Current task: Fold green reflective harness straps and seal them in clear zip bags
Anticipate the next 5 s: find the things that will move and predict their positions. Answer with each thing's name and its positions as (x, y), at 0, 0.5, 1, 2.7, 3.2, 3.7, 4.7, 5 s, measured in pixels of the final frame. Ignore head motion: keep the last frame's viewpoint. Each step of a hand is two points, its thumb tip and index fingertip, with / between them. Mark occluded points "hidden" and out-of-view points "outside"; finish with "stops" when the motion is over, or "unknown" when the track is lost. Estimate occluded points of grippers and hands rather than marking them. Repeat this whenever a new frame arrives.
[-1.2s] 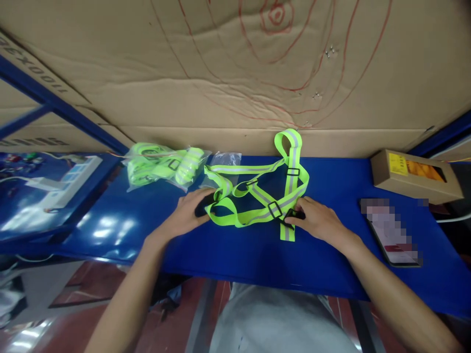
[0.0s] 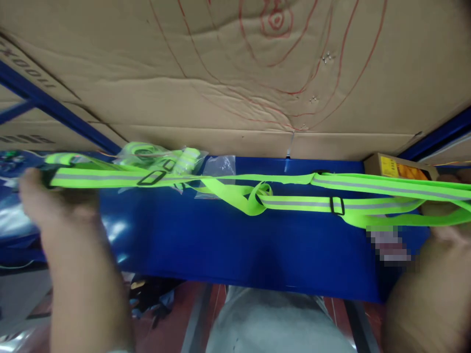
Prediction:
green reflective harness: (251, 200) (248, 216) (259, 220) (248, 146) (222, 167) (200, 196) (263, 227) (266, 227)

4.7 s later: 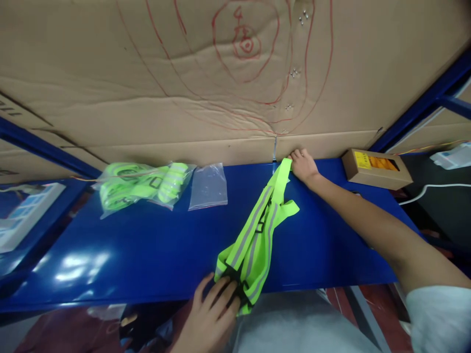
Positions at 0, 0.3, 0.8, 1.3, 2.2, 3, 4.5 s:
green reflective harness: (259, 230) (262, 230) (268, 233) (260, 224) (265, 233) (280, 217) (258, 210)
left hand: (236, 312)/(248, 303) (252, 315)/(258, 284) (252, 315)/(259, 283) (266, 300)/(262, 273) (244, 228)/(247, 214) (279, 239)/(271, 211) (267, 243)/(254, 218)
right hand: (292, 164)/(287, 158) (300, 178)/(288, 156) (290, 199)/(270, 196) (270, 177)/(265, 180) (273, 177)/(250, 180) (270, 173)/(264, 172) (273, 170)/(270, 161)

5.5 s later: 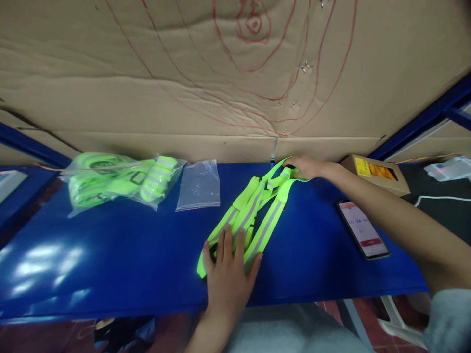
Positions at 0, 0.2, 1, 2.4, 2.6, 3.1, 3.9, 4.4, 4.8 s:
green reflective harness: (252, 213) (253, 213) (251, 214) (252, 212) (257, 208) (253, 209) (254, 217) (261, 214) (258, 213)
left hand: (256, 253)/(245, 230) (254, 253)/(244, 231) (247, 252)/(237, 231) (248, 253)/(242, 232) (248, 254)/(241, 232) (245, 252)/(238, 231) (245, 261)/(239, 231) (254, 263)/(249, 231) (250, 257)/(244, 231)
right hand: (291, 176)/(283, 172) (298, 173)/(293, 170) (311, 212)/(297, 204) (301, 175)/(301, 172) (326, 159)/(325, 152) (337, 174)/(331, 173) (312, 179)/(309, 176) (316, 168)/(315, 168) (269, 235)/(259, 213)

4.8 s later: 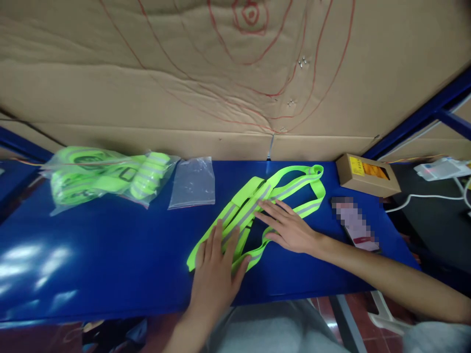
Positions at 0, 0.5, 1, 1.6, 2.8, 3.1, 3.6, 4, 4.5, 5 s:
green reflective harness: (254, 211) (249, 205) (249, 206) (249, 208) (246, 222) (246, 221) (242, 224) (243, 221) (245, 226) (255, 215)
left hand: (245, 254)/(239, 229) (242, 256)/(245, 257) (238, 252)/(244, 238) (238, 250)/(238, 227) (246, 310)/(253, 286) (252, 309)/(257, 280) (249, 308)/(261, 295) (254, 309)/(256, 287) (253, 332)/(259, 274) (264, 240)/(273, 230)
right hand: (264, 233)/(254, 211) (255, 202)/(248, 189) (273, 208)/(268, 208) (261, 195)/(244, 188) (231, 200)/(232, 190) (255, 225)/(248, 222) (250, 252)/(244, 252) (247, 249)/(245, 242) (267, 264)/(259, 249) (260, 296)/(246, 280)

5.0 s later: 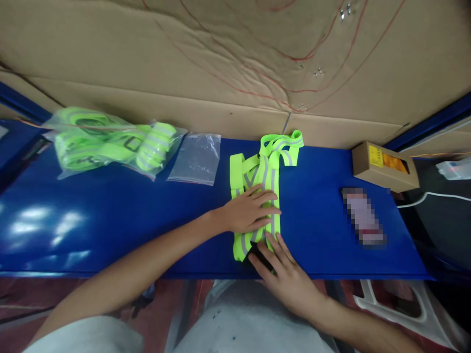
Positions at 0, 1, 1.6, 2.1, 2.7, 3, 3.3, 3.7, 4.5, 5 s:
green reflective harness: (261, 198) (264, 204) (260, 204) (265, 214) (268, 210) (268, 220) (270, 215) (272, 210) stops
left hand: (270, 223)/(279, 214) (273, 237)/(288, 224) (271, 227)/(283, 217) (278, 236)/(290, 224) (282, 212)/(292, 205) (284, 222)/(294, 215) (284, 224)/(295, 217) (283, 213)/(293, 209) (282, 209)/(294, 205) (282, 202)/(290, 194)
right hand: (262, 274)/(249, 259) (267, 282)/(262, 270) (253, 281)/(257, 245) (257, 286)/(261, 264) (256, 266)/(251, 245) (251, 291)/(252, 259) (255, 266)/(257, 258) (258, 248)/(245, 241) (253, 247)/(251, 237) (255, 229)/(257, 233)

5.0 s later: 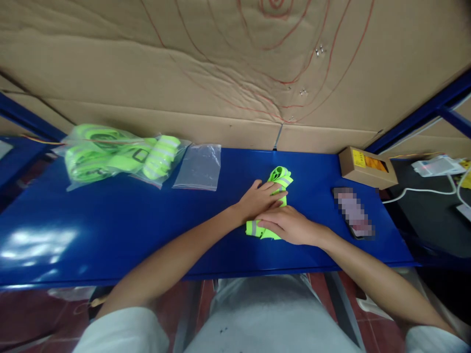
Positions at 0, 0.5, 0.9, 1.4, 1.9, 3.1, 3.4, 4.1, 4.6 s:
green reflective harness: (269, 208) (266, 212) (270, 214) (271, 216) (272, 217) (265, 217) (267, 220) (269, 220) (270, 217)
left hand: (281, 202)/(287, 195) (283, 187)/(285, 174) (267, 173)/(272, 170) (279, 194)/(284, 174) (269, 196)/(281, 182) (250, 188)/(257, 192) (255, 197)/(267, 195) (280, 205)/(273, 203) (267, 181)/(256, 180)
right hand: (258, 226)/(260, 230) (256, 225)/(252, 221) (256, 259)/(250, 228) (256, 260)/(248, 229) (256, 262)/(248, 231) (258, 259)/(249, 233) (258, 258)/(249, 233) (257, 261)/(248, 233) (259, 263)/(250, 232)

